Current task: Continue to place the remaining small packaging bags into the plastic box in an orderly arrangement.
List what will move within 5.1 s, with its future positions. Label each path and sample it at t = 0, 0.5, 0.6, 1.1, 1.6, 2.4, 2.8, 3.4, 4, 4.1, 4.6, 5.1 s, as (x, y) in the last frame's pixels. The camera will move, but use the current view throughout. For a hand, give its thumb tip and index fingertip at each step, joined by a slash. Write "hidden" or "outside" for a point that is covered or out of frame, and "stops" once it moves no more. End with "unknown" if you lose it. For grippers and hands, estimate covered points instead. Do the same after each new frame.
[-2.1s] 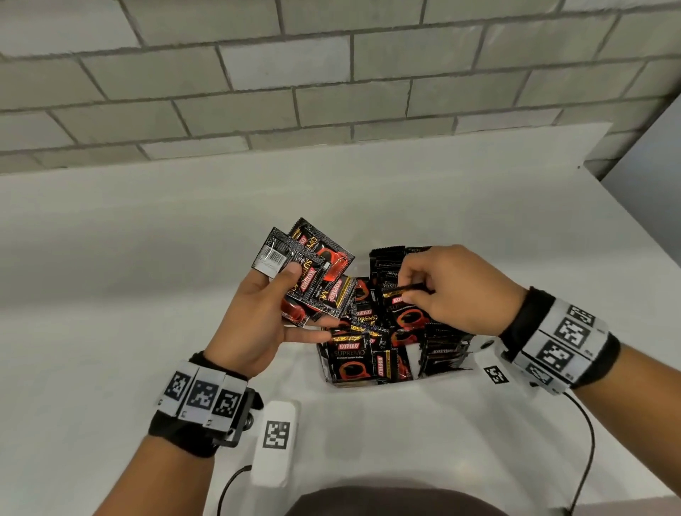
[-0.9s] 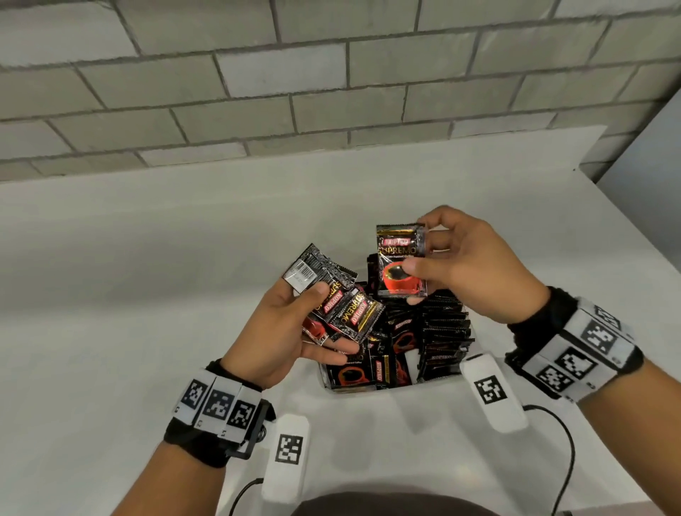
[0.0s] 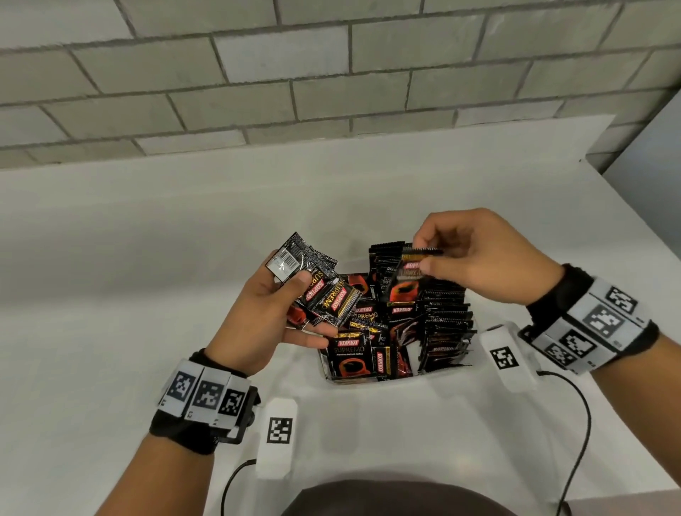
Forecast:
small bunch of black coffee sachets: (317, 289) (315, 290) (317, 289) (344, 291) (357, 295) (321, 277) (317, 280) (323, 282) (319, 278) (317, 278) (321, 281) (347, 276)
black and red coffee sachet: (410, 278) (403, 318) (403, 325) (404, 337) (404, 337) (404, 337) hidden hidden hidden hidden hidden hidden
black and red coffee sachet: (299, 269) (297, 268) (298, 268) (327, 272) (390, 231) (400, 291) (406, 324) (406, 342) (406, 346) (406, 346) hidden hidden
black and red coffee sachet: (335, 299) (333, 300) (336, 299) (364, 306) (369, 299) (327, 285) (325, 290) (329, 290) (413, 242) (402, 280) (408, 337) (408, 350)
black and red coffee sachet: hidden hidden hidden hidden hidden hidden hidden hidden (322, 285) (319, 285) (324, 287) (353, 284)
left hand: (308, 272)/(314, 263) (307, 273)/(312, 261) (309, 272)/(314, 261) (338, 278)/(344, 263) (365, 299)/(363, 270) (332, 285)/(323, 254) (325, 288)/(317, 260) (332, 291)/(324, 261) (325, 277)/(325, 265) (321, 278)/(321, 266) (326, 282)/(325, 265) (357, 284)/(353, 261)
right hand: (419, 264)/(417, 257) (413, 300)/(408, 298) (410, 309)/(407, 302) (381, 275)/(386, 267) (395, 256)/(390, 254) (409, 279)/(399, 250) (406, 310)/(407, 306) (388, 314)/(392, 310) (423, 248)/(403, 231) (416, 273)/(399, 243) (407, 324)/(413, 311) (367, 299)/(386, 293)

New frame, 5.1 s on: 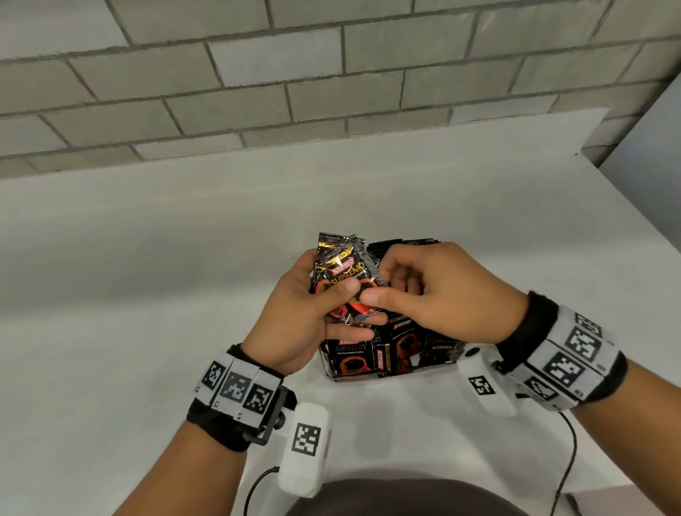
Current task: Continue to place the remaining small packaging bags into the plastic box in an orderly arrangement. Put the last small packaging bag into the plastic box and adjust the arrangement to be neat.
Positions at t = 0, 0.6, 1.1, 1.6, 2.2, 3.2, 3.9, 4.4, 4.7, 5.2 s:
small bunch of black coffee sachets: (345, 275) (344, 274) (316, 274) (325, 277) (338, 275) hidden hidden hidden hidden hidden
black and red coffee sachet: (350, 281) (384, 289) (414, 319) (413, 340) (407, 344) hidden hidden hidden hidden hidden
black and red coffee sachet: hidden (346, 280) (321, 279) (331, 283) (370, 281) (402, 345) (407, 354) (407, 354) hidden hidden
black and red coffee sachet: hidden (332, 258) (302, 258) (309, 259) (335, 269) (316, 276) (376, 299) (401, 313) (409, 344) hidden
left hand: (355, 281)/(351, 259) (367, 299)/(358, 267) (322, 290)/(326, 268) (319, 297)/(335, 266) (351, 294)/(355, 270) (323, 286)/(328, 271) (367, 316)/(368, 300) (360, 348)/(386, 360) (375, 354)/(382, 361) (396, 343)/(401, 352)
right hand: (364, 296)/(384, 290) (390, 269)/(386, 248) (419, 297)/(414, 294) (406, 314)/(411, 307) (398, 273)/(403, 268) (397, 329)/(385, 322) (394, 290)/(381, 262) (416, 291)/(407, 285) (406, 325)/(400, 319) (430, 369)/(422, 363)

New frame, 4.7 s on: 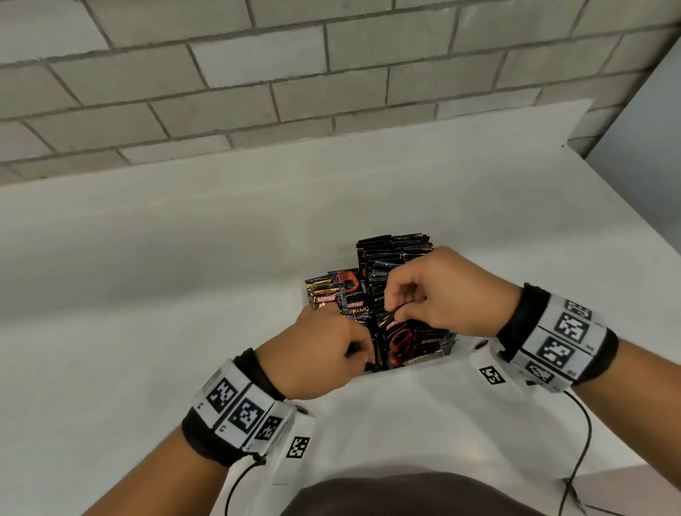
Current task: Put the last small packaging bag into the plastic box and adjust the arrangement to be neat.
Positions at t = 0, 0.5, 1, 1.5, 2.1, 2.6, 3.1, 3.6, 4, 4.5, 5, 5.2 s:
large bunch of black coffee sachets: (340, 299) (340, 299) (340, 299) (350, 327) (357, 328) (359, 335) (361, 336) (357, 337) (358, 337) (355, 334) (345, 319) (346, 317)
left hand: (366, 349)/(373, 356) (386, 338)/(392, 347) (404, 363)/(398, 354) (350, 348)/(365, 292) (355, 362)/(372, 312) (348, 363)/(382, 310) (349, 364)/(380, 329) (347, 360)/(371, 335) (347, 355)/(380, 327) (350, 361)/(383, 331) (353, 352)/(373, 331) (354, 347)/(373, 327)
right hand: (396, 319)/(389, 314) (420, 362)/(412, 356) (427, 331)/(410, 317) (408, 347)/(372, 315) (403, 334)/(386, 312) (401, 329)/(388, 314) (404, 328)/(384, 316) (407, 324)/(389, 319) (407, 326)/(389, 319) (407, 343)/(393, 309) (433, 340)/(425, 323) (441, 331)/(427, 328)

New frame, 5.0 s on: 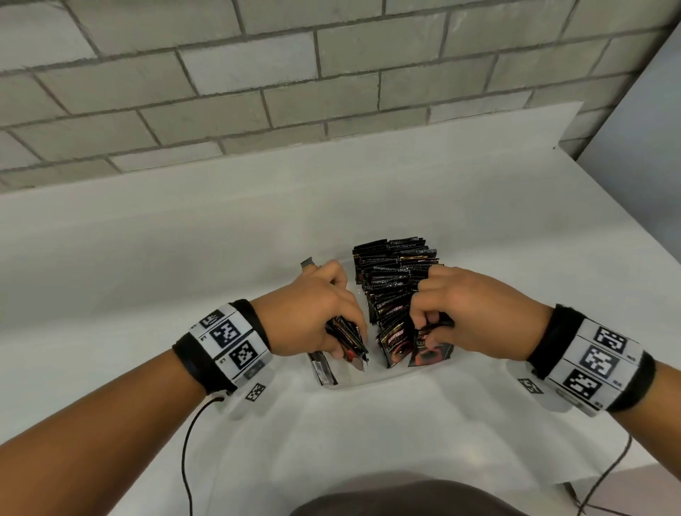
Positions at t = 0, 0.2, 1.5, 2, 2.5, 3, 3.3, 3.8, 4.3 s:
large bunch of black coffee sachets: (340, 328) (341, 326) (306, 256) (307, 225) (309, 275) (286, 287) (287, 288) (293, 289) (336, 309)
black and red coffee sachet: hidden hidden (340, 313) (375, 279) (400, 286) (394, 329) (396, 343) (399, 356) (398, 354)
black and red coffee sachet: hidden hidden (312, 255) (309, 216) (315, 271) (294, 282) (294, 283) (302, 286) (352, 298)
left hand: (349, 361)/(369, 339) (350, 355)/(369, 335) (315, 260)/(313, 237) (311, 226)/(320, 211) (321, 274)/(316, 253) (300, 287)/(294, 267) (300, 288)/(293, 267) (307, 290)/(300, 267) (357, 308)/(347, 281)
right hand: (429, 347)/(420, 330) (437, 338)/(423, 335) (436, 370)/(434, 328) (381, 286)/(386, 298) (403, 275)/(396, 260) (400, 317)/(389, 297) (406, 326)/(394, 325) (390, 331)/(389, 327) (360, 288)/(371, 257)

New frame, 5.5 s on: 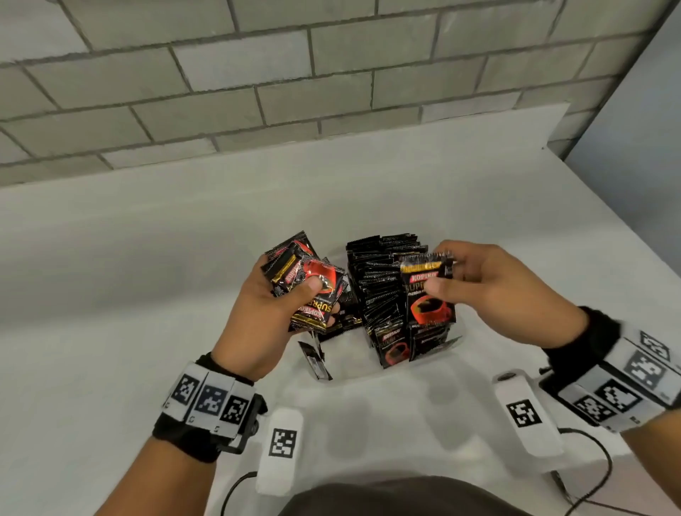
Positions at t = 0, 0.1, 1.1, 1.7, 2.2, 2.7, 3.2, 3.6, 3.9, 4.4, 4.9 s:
large bunch of black coffee sachets: (303, 282) (302, 283) (306, 287) (335, 295) (328, 297) (293, 290) (293, 291) (286, 288) (280, 286) (285, 288) (284, 290)
black and red coffee sachet: (429, 290) (436, 318) (424, 346) (424, 343) (424, 343) (424, 343) hidden hidden hidden hidden hidden
black and red coffee sachet: (317, 293) (317, 295) (318, 300) (349, 308) (405, 279) (391, 292) (379, 354) (352, 365) (345, 366) (380, 327) (391, 347)
black and red coffee sachet: hidden hidden hidden hidden (342, 296) (307, 288) (306, 291) (299, 288) (293, 285) (300, 287) (299, 289)
left hand: (316, 281)/(304, 257) (317, 283)/(305, 260) (318, 287)/(307, 263) (352, 293)/(344, 265) (332, 285)/(332, 263) (295, 277)/(295, 259) (294, 280)/(293, 260) (287, 277)/(287, 256) (280, 275)/(280, 253) (286, 277)/(285, 257) (284, 280)/(283, 258)
right hand: (425, 284)/(420, 277) (431, 309)/(430, 302) (432, 339)/(424, 337) (372, 306)/(380, 273) (404, 286)/(407, 271) (394, 295)/(392, 287) (405, 338)/(390, 322) (350, 365)/(332, 347) (342, 348)/(320, 345) (391, 305)/(374, 306) (406, 326)/(388, 320)

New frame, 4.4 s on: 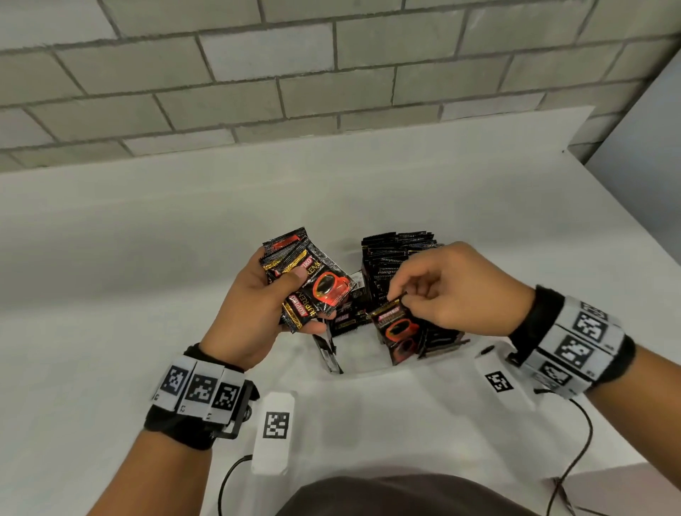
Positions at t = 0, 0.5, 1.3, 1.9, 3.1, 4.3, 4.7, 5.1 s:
large bunch of black coffee sachets: (302, 280) (301, 281) (327, 281) (324, 273) (319, 276) (346, 280) (348, 282) (314, 264)
black and red coffee sachet: (396, 322) (405, 343) (401, 350) stops
black and red coffee sachet: (317, 279) (316, 282) (344, 287) (432, 269) (452, 328) hidden hidden hidden
black and red coffee sachet: hidden hidden hidden (339, 286) (333, 290) (401, 266) (394, 292) (405, 289)
left hand: (303, 269)/(303, 249) (301, 272)/(301, 249) (331, 275)/(328, 251) (338, 274)/(336, 257) (332, 276)/(329, 260) (352, 266)/(356, 251) (369, 298)/(367, 257) (332, 270)/(328, 254)
right hand: (408, 301)/(390, 301) (421, 323)/(403, 316) (371, 295)/(382, 274) (438, 290)/(421, 273) (460, 335)/(443, 315) (404, 282)/(407, 220) (393, 293)/(389, 240) (405, 292)/(398, 273)

